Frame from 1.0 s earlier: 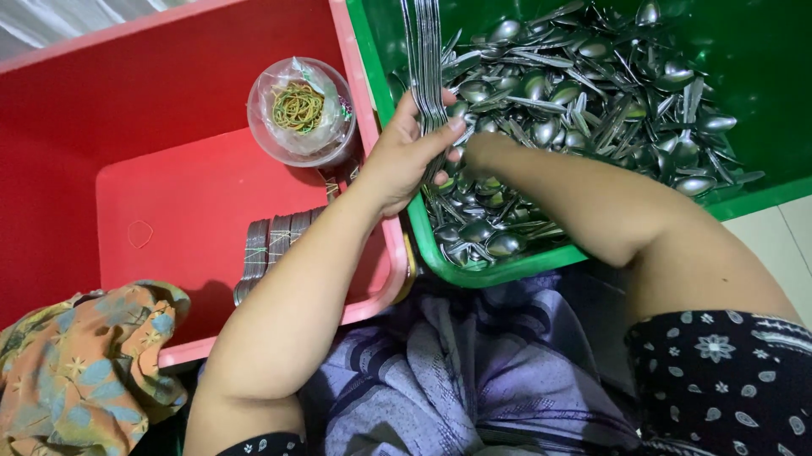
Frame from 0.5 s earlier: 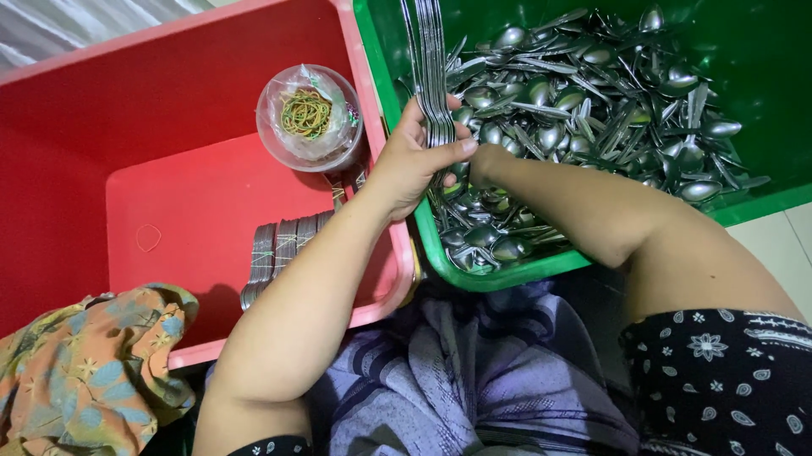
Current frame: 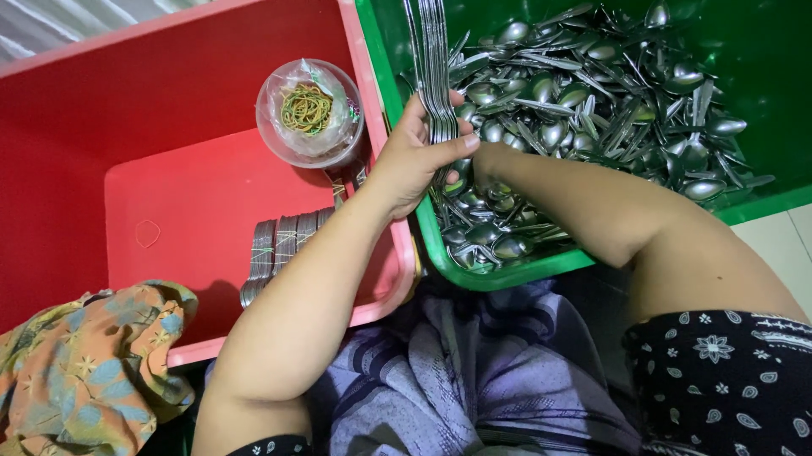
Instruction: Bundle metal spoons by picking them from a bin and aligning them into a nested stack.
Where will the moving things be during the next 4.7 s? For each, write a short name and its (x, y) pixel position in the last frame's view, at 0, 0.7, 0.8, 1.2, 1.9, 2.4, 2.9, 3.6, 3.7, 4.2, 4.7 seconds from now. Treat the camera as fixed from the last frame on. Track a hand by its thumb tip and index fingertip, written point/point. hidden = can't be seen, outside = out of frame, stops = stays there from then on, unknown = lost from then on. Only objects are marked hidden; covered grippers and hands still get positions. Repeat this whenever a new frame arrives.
nested stack of metal spoons: (435, 79) (439, 83) (437, 83) (424, 84) (406, 86) (413, 85) (419, 85) (416, 85) (416, 87) (412, 81) (384, 71)
metal spoon: hidden hidden hidden (497, 50) (426, 89) hidden hidden hidden hidden hidden hidden
metal spoon: hidden hidden hidden hidden hidden hidden hidden hidden hidden (480, 45) (371, 63)
left hand: (481, 139)/(458, 99) (480, 141)/(458, 102) (480, 136)/(458, 101) (460, 126)/(451, 90) (438, 113)/(431, 96) (450, 118)/(436, 85) (454, 119)/(444, 84) (448, 117)/(440, 87) (449, 116)/(441, 88) (443, 111)/(437, 85) (411, 94)/(411, 66)
right hand: (495, 180)/(508, 178) (479, 147)/(492, 154) (481, 144)/(494, 152) (510, 78)/(511, 77) (447, 117)/(451, 105) (482, 133)/(468, 124) (474, 131)/(477, 133) (499, 145)/(493, 139) (492, 142)/(487, 137) (494, 41)/(480, 30) (430, 97)/(438, 96)

